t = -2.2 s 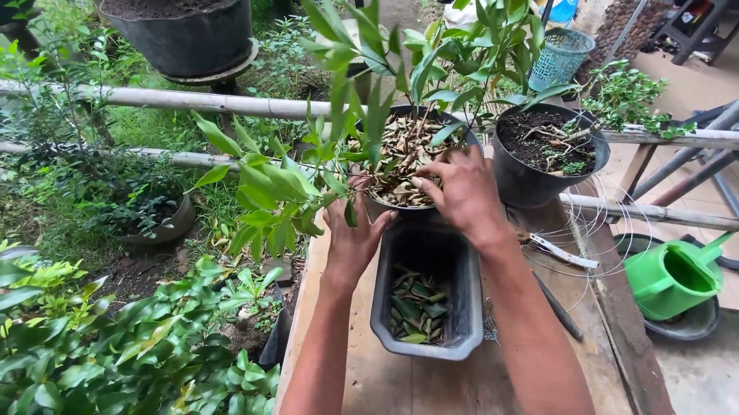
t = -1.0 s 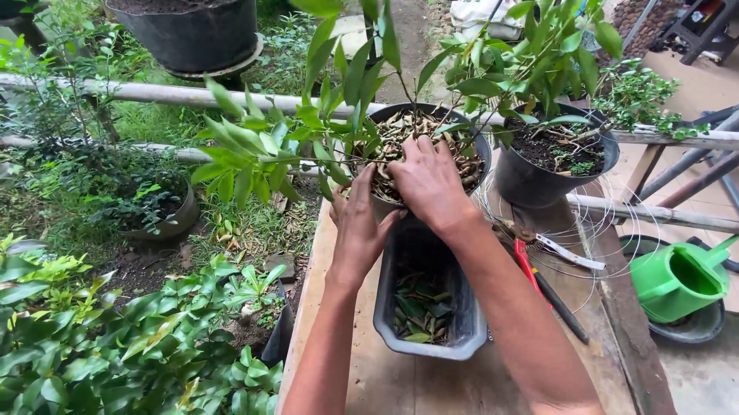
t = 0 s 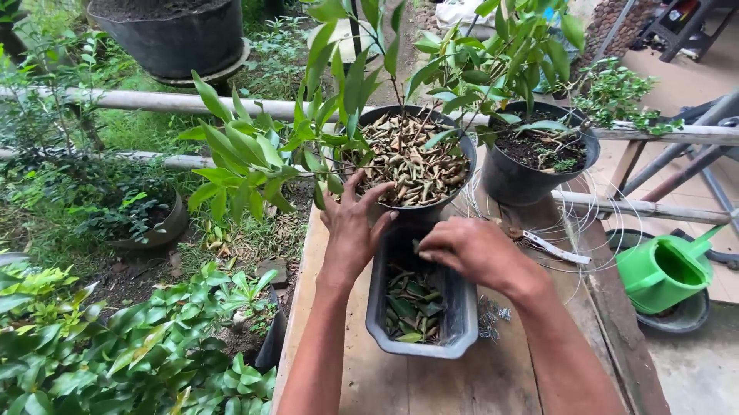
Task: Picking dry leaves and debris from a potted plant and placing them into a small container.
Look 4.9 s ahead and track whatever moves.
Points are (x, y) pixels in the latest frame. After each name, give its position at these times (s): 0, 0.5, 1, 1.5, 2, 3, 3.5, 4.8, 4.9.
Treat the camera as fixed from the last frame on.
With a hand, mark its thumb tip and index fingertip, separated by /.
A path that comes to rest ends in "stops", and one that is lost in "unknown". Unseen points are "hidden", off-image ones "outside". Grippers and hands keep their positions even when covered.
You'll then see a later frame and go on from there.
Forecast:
left hand: (395, 215)/(393, 185) (393, 218)/(383, 186) (392, 218)/(378, 182) (393, 214)/(377, 181) (394, 214)/(381, 190) (392, 217)/(377, 183) (392, 217)/(375, 179) (382, 199)/(369, 180) (384, 198)/(370, 177)
right hand: (428, 256)/(424, 252) (405, 201)/(400, 187) (398, 171)/(393, 161) (424, 224)/(413, 218) (404, 168)/(393, 169) (388, 175)/(388, 171) (390, 165)/(384, 157) (393, 182)/(394, 173) (394, 178)/(397, 174)

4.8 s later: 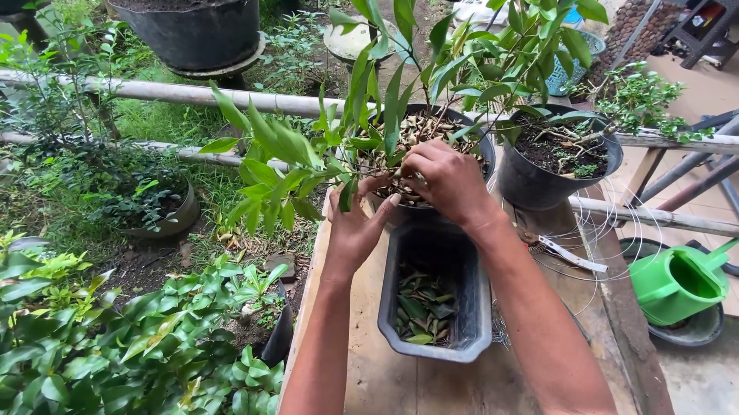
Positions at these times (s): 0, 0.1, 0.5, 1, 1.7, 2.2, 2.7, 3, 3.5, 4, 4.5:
small olive dry leaf: (398, 176) (400, 176) (419, 227) hidden hidden hidden hidden hidden hidden hidden hidden
left hand: (397, 198)/(384, 179) (400, 198)/(385, 176) (405, 203)/(401, 189) (405, 206)/(403, 188) (409, 210)/(406, 189) (409, 204)/(412, 188) (406, 208)/(406, 189) (409, 208)/(406, 189) (407, 211)/(399, 186) (396, 214)/(402, 178) (381, 209)/(387, 178)
right hand: (408, 181)/(410, 172) (409, 177)/(413, 173) (431, 237)/(429, 228) (449, 196)/(447, 182) (449, 230)/(444, 222) (447, 189)/(445, 183) (456, 237)/(447, 225) (462, 212)/(437, 187) (478, 205)/(448, 178) (461, 230)/(456, 238) (411, 187)/(405, 183)

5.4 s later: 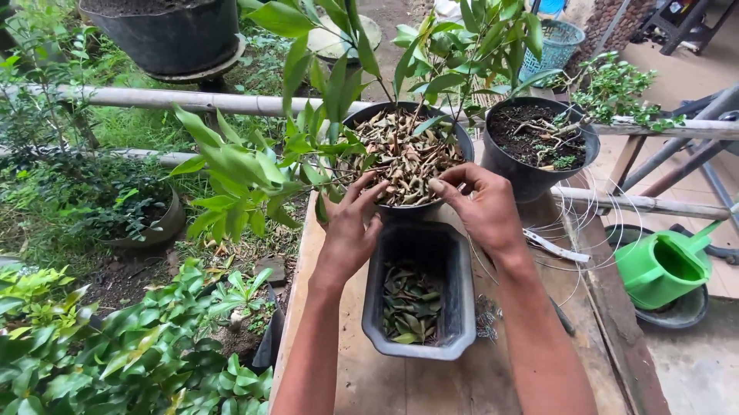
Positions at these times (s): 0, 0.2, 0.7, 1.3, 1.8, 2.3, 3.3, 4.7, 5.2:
left hand: (374, 218)/(389, 184) (380, 217)/(390, 184) (379, 216)/(389, 187) (387, 212)/(389, 184) (387, 208)/(385, 183) (389, 209)/(383, 183) (391, 206)/(383, 183) (391, 211)/(377, 174) (389, 216)/(375, 174)
right hand: (430, 186)/(433, 179) (434, 189)/(433, 183) (432, 264)/(428, 260) (436, 195)/(436, 176) (411, 187)/(412, 162) (406, 170)/(401, 162) (396, 170)/(391, 158) (425, 234)/(423, 231) (393, 188)/(388, 179)

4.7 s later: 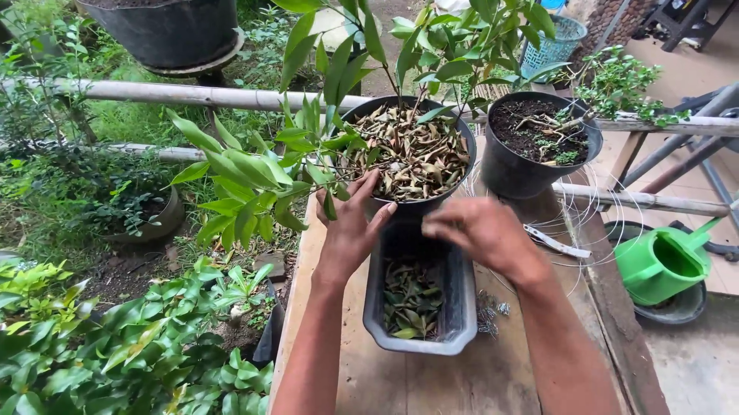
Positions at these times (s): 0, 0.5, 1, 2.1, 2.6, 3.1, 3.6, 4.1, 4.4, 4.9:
curled pale green leaf: hidden hidden hidden hidden hidden hidden hidden (403, 172) (403, 177) (430, 210)
left hand: (393, 207)/(379, 170) (391, 212)/(377, 170) (391, 210)/(377, 168) (423, 221)/(415, 209) (425, 223)/(427, 214) (399, 204)/(399, 191) (397, 206)/(396, 192) stops
right hand: (427, 230)/(425, 227) (395, 184)/(390, 175) (407, 170)/(398, 167) (428, 183)/(426, 167) (431, 169)/(436, 152) (427, 157)/(436, 157) (430, 227)/(427, 224) (417, 181)/(416, 173) (415, 180)/(418, 179) (443, 212)/(436, 209)

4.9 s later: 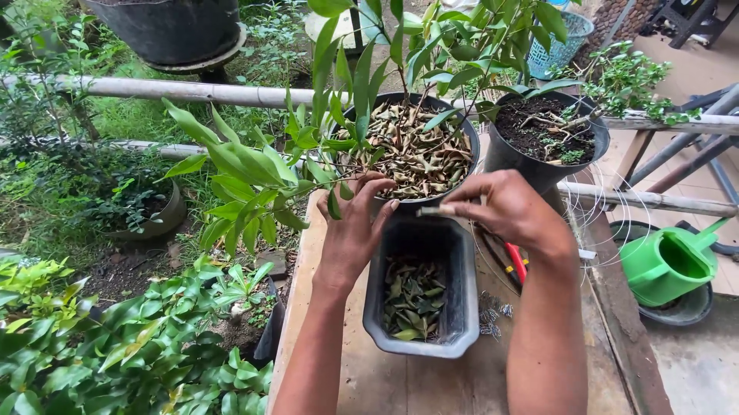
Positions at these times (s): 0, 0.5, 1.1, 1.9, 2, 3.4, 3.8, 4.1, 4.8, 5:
left hand: (397, 205)/(394, 187) (406, 209)/(407, 191) (403, 210)/(403, 191) (405, 211)/(405, 192) (405, 213)/(404, 192) (402, 205)/(402, 185) (401, 215)/(400, 179) (400, 215)/(393, 167) stops
right hand: (444, 213)/(437, 210) (440, 186)/(419, 173) (462, 219)/(436, 232) (452, 146)/(456, 142) (461, 145)/(466, 143) (430, 184)/(436, 157) (418, 183)/(403, 160) (422, 154)/(432, 137) (430, 150)/(425, 136) (400, 175)/(399, 144)

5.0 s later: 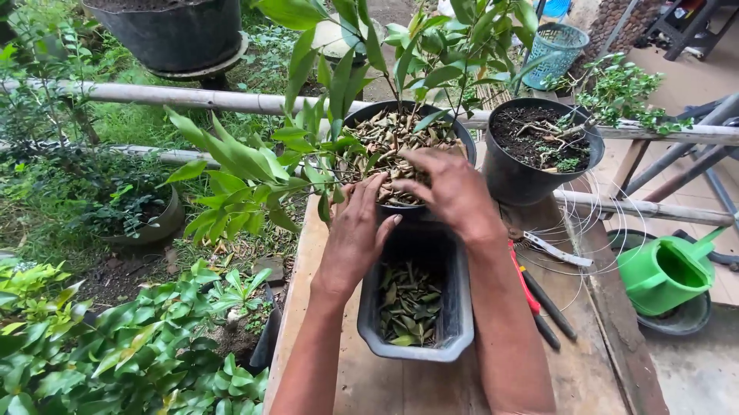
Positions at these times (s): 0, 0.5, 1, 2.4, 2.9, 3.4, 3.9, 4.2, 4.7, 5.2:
curled olive green leaf: hidden hidden hidden (422, 197) (433, 172) hidden hidden hidden hidden hidden
left hand: (398, 219)/(387, 175) (399, 220)/(395, 183) (398, 216)/(394, 188) (399, 220)/(403, 198) (397, 218)/(403, 200) (395, 208)/(399, 197) (394, 211)/(391, 186) (393, 213)/(394, 186) (383, 216)/(379, 179) (384, 218)/(383, 188)
right hand: (399, 179)/(397, 149) (415, 170)/(407, 150) (411, 181)/(406, 170) (445, 201)/(420, 191) (435, 185)/(431, 171) (453, 190)/(432, 177) (428, 188)/(417, 189) (416, 190)/(402, 185) (448, 180)/(430, 173) (458, 175)/(444, 161)

